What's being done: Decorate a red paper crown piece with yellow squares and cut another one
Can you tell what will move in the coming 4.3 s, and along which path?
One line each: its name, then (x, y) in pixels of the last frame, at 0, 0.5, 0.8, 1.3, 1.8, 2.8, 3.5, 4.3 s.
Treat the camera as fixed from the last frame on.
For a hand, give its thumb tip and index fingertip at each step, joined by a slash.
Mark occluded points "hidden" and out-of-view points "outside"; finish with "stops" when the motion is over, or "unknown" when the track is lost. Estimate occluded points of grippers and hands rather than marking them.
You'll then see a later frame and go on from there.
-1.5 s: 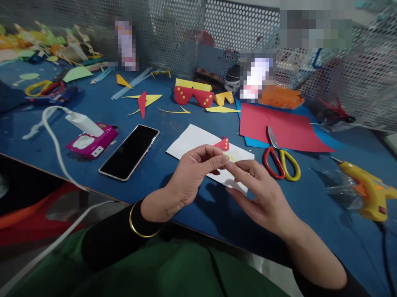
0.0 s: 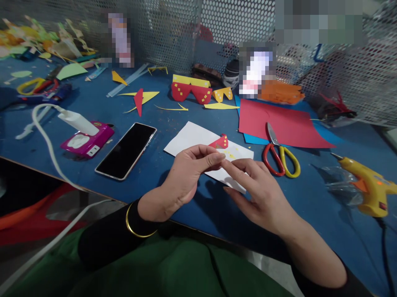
red paper crown piece with yellow squares: (219, 143) (219, 143) (219, 143) (219, 143) (219, 143) (219, 143) (219, 143) (210, 148)
left hand: (228, 153)/(219, 156) (224, 144)/(220, 159) (219, 152)/(216, 165) (236, 192)/(226, 194) (232, 189)/(225, 196) (231, 171)/(232, 175) (233, 171)/(234, 176) (206, 122)/(208, 119)
right hand: (231, 185)/(218, 160) (234, 178)/(219, 157) (245, 174)/(228, 161) (238, 165)/(235, 165) (235, 166)/(234, 168) (237, 166)/(235, 169) (233, 169)/(234, 174) (220, 139)/(219, 142)

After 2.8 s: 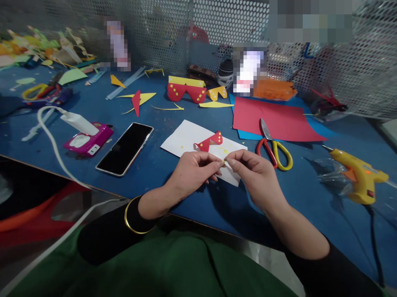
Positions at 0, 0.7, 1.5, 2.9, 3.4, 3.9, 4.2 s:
red paper crown piece with yellow squares: (210, 142) (210, 142) (204, 145) (214, 124) (213, 125) (214, 125) (221, 125)
left hand: (223, 164)/(224, 168) (224, 164)/(225, 169) (198, 119)/(200, 116) (215, 127)/(217, 130) stops
right hand: (228, 159)/(226, 162) (225, 162)/(226, 168) (213, 136)/(213, 138) (220, 125)/(221, 129) (217, 127)/(217, 130) (219, 124)/(221, 124) (224, 122)/(222, 111)

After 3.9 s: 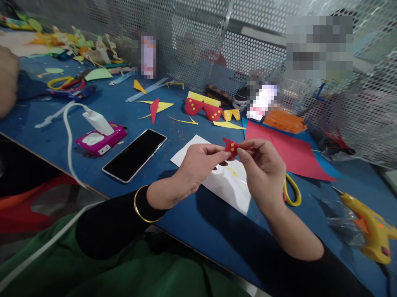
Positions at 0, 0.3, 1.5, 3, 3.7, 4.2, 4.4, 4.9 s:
red paper crown piece with yellow squares: (233, 148) (240, 150) (238, 154) (237, 133) (234, 133) (236, 136) stops
left hand: (234, 153)/(235, 155) (235, 153)/(235, 156) (237, 153)/(231, 159) (227, 139)/(224, 142) stops
right hand: (239, 149)/(240, 149) (244, 148)/(242, 137) (240, 150)/(240, 140) (250, 172)/(238, 162) (233, 164)/(223, 162) (231, 166)/(223, 166) (232, 166)/(223, 168) (235, 167)/(224, 167)

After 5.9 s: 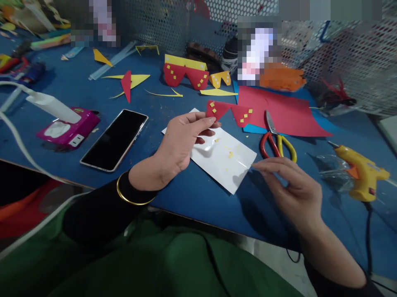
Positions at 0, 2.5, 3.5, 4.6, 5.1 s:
red paper crown piece with yellow squares: (230, 111) (235, 110) (238, 121) (240, 122) (241, 123)
yellow hot glue gun: (363, 169) (372, 175) (283, 168) (277, 168) (277, 168)
left hand: (218, 117)/(216, 120) (221, 118)/(219, 125) (230, 128)/(230, 136) stops
right hand: (263, 172)/(253, 168) (320, 188)/(323, 206) (257, 176)/(256, 165) stops

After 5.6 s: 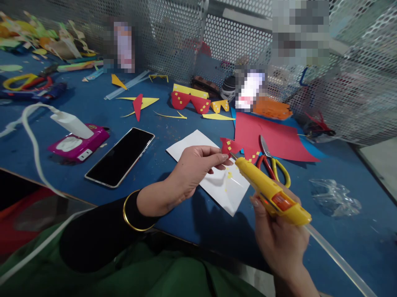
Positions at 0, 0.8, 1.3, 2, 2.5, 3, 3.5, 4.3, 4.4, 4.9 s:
red paper crown piece with yellow squares: (240, 149) (240, 150) (240, 149) (240, 149) (240, 148) (241, 148) (240, 149) (237, 141) stops
yellow hot glue gun: (273, 194) (273, 193) (273, 193) (274, 194) (275, 193) (277, 196) (298, 198) (365, 195) (370, 195) (346, 191)
left hand: (233, 155)/(232, 159) (232, 154)/(232, 159) (232, 155)/(232, 159) (231, 154)/(232, 158) (231, 155)/(231, 160) (230, 154)/(231, 159) (231, 154)/(230, 160) (228, 147)/(225, 152) stops
right hand: (252, 199)/(255, 186) (252, 198)/(255, 184) (253, 199)/(256, 182) (254, 198)/(256, 186) (255, 198)/(256, 192) (256, 199)/(255, 193) (264, 202)/(261, 198) unknown

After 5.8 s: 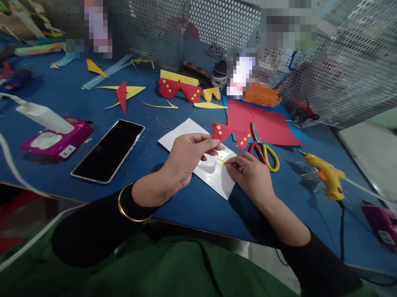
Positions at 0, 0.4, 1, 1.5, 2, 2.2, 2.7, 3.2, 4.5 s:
right hand: (231, 162)/(226, 164) (227, 162)/(227, 168) (230, 162)/(226, 164) (234, 168)/(230, 169) (240, 171)/(222, 165) (238, 167)/(230, 163) (229, 167)/(227, 168) (230, 167)/(227, 169) (251, 158)/(247, 166)

